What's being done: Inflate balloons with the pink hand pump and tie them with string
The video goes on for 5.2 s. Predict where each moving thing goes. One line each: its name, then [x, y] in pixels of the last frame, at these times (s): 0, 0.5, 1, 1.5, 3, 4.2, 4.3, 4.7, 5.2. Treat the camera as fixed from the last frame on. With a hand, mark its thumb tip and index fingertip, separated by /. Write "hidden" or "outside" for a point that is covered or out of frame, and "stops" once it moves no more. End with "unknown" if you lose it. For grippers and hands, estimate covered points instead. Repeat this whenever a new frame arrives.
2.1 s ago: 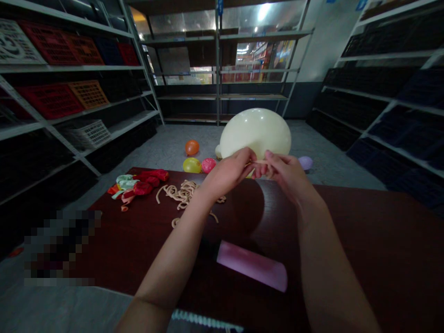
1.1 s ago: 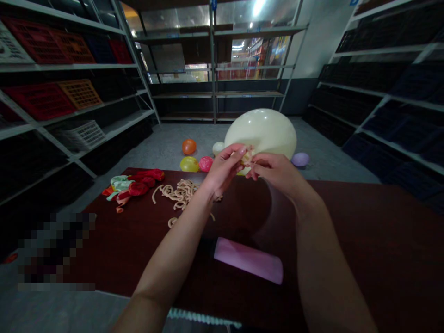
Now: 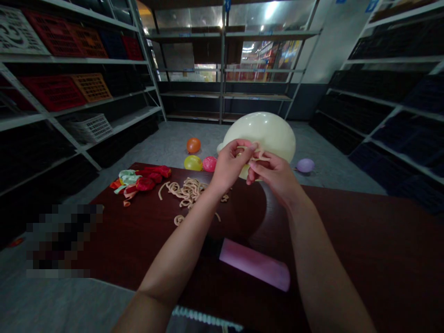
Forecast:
cream balloon: [259, 140] [256, 132] [256, 137] [257, 138] [254, 130] [241, 136] [244, 130] [240, 138] [239, 151]
beige string piece: [258, 154] [251, 148] [258, 160] hidden hidden hidden hidden hidden hidden
left hand: [259, 144]/[252, 147] [255, 145]/[247, 150] [258, 147]/[249, 149] [261, 147]/[265, 153] [254, 153]/[256, 152] [247, 152]/[249, 153] [245, 152]/[247, 153] [247, 156]/[249, 156] [244, 156]/[244, 153]
right hand: [247, 162]/[248, 163] [253, 150]/[251, 157] [251, 153]/[252, 156] [255, 151]/[254, 155] [260, 154]/[254, 157] [255, 155]/[249, 159] [253, 157]/[246, 159] stops

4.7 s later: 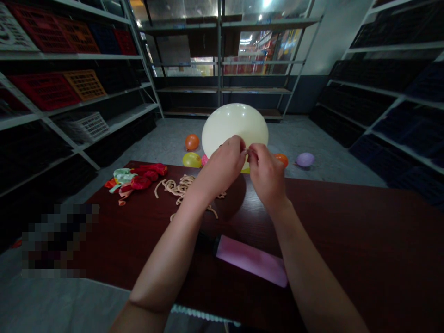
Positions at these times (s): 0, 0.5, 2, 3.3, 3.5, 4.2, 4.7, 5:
cream balloon: [235, 132] [236, 145] [252, 121] [264, 113] [265, 114] [259, 120] [263, 123] [257, 125]
beige string piece: hidden hidden [245, 144] [240, 146] [249, 142] [227, 149] [244, 144] [240, 143]
left hand: [243, 151]/[245, 151] [240, 151]/[240, 148] [245, 135]/[240, 127] [233, 120]/[233, 128] [250, 131]/[246, 134] [209, 119]/[219, 131] [240, 123]/[239, 133] [227, 122]/[230, 133]
right hand: [251, 152]/[244, 153] [249, 152]/[242, 156] [252, 144]/[249, 150] [241, 146]/[241, 156] [250, 142]/[248, 151] [233, 158]/[235, 164] [249, 147]/[249, 154] [249, 148]/[247, 155]

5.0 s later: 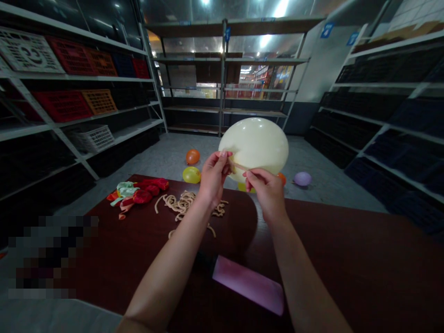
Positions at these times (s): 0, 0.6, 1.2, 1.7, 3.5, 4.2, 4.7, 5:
cream balloon: [254, 149] [236, 131] [228, 175] [228, 175] [228, 175] hidden hidden hidden
pink hand pump: [243, 282] [243, 282] [243, 282] [223, 278] [231, 295] [232, 283] [232, 283] [228, 299]
red printed balloon: hidden hidden hidden [130, 206] hidden [203, 245] [207, 251] [200, 248]
left hand: [228, 148]/[230, 157] [244, 156]/[247, 152] unknown
right hand: [246, 171]/[244, 177] [279, 165]/[274, 164] [236, 233]/[236, 224] [223, 265]/[231, 263] [232, 272]/[218, 259] [234, 257]/[223, 246] [233, 256]/[224, 254] [227, 268]/[218, 263]

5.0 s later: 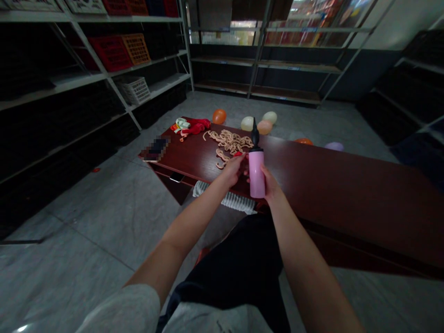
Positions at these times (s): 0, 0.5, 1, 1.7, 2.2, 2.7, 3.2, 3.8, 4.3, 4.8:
pink hand pump: [257, 172] [250, 177] [245, 183] [246, 182] [246, 182] [237, 181] [242, 168] [248, 167] [243, 166] [246, 163]
red printed balloon: [239, 154] [204, 133] [199, 137] [215, 137] [219, 141] [205, 146] [169, 122] [194, 137] [181, 127] [163, 116]
left hand: [247, 152]/[248, 158] [216, 133]/[215, 125] [209, 135]/[209, 130] [224, 136]/[224, 132] [228, 143]/[231, 141] [225, 138]/[226, 139] [191, 116]/[194, 125] [214, 134]/[217, 146] [198, 125]/[204, 136] [180, 110]/[188, 122]
right hand: [257, 162]/[249, 165] [248, 171]/[241, 171] [240, 180]/[237, 179] [241, 179]/[237, 178] [240, 179]/[236, 178] [231, 185]/[231, 174] [245, 178]/[247, 164] [252, 174]/[255, 162] [249, 174]/[253, 165] [246, 172]/[250, 162]

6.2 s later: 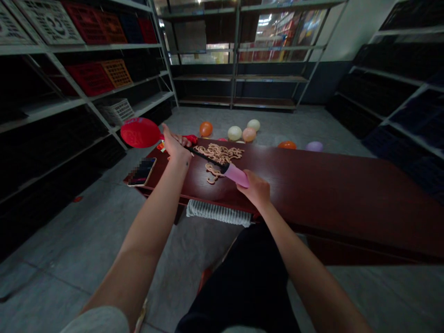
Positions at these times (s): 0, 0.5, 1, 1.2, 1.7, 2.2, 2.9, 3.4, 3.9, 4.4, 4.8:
red printed balloon: [141, 132] [188, 137] [144, 144] [130, 129] [182, 121] [165, 143] [143, 120] [196, 125] [134, 129] [175, 110] [180, 132]
left hand: [159, 121]/[172, 139] [207, 133]/[216, 149] [163, 132]/[173, 147] [153, 121]/[165, 136] [206, 118]/[214, 139] [188, 136]/[193, 147] [171, 112]/[181, 131] [214, 134]/[216, 149] [168, 134]/[168, 141] [200, 120]/[205, 135] [205, 139]/[206, 149]

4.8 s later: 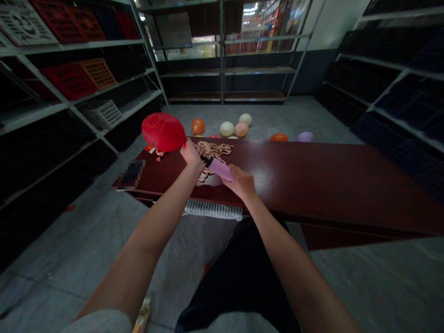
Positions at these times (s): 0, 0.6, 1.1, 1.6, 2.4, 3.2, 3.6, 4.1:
red printed balloon: [164, 132] [121, 126] [171, 125] [154, 139] [156, 106] [120, 141] [136, 120] [168, 132]
left hand: [191, 137]/[192, 147] [152, 125]/[154, 134] [196, 130]/[201, 142] [182, 143]/[181, 149] [183, 117]/[190, 130] [159, 140]/[156, 146] [166, 119]/[171, 129] [195, 133]/[198, 144]

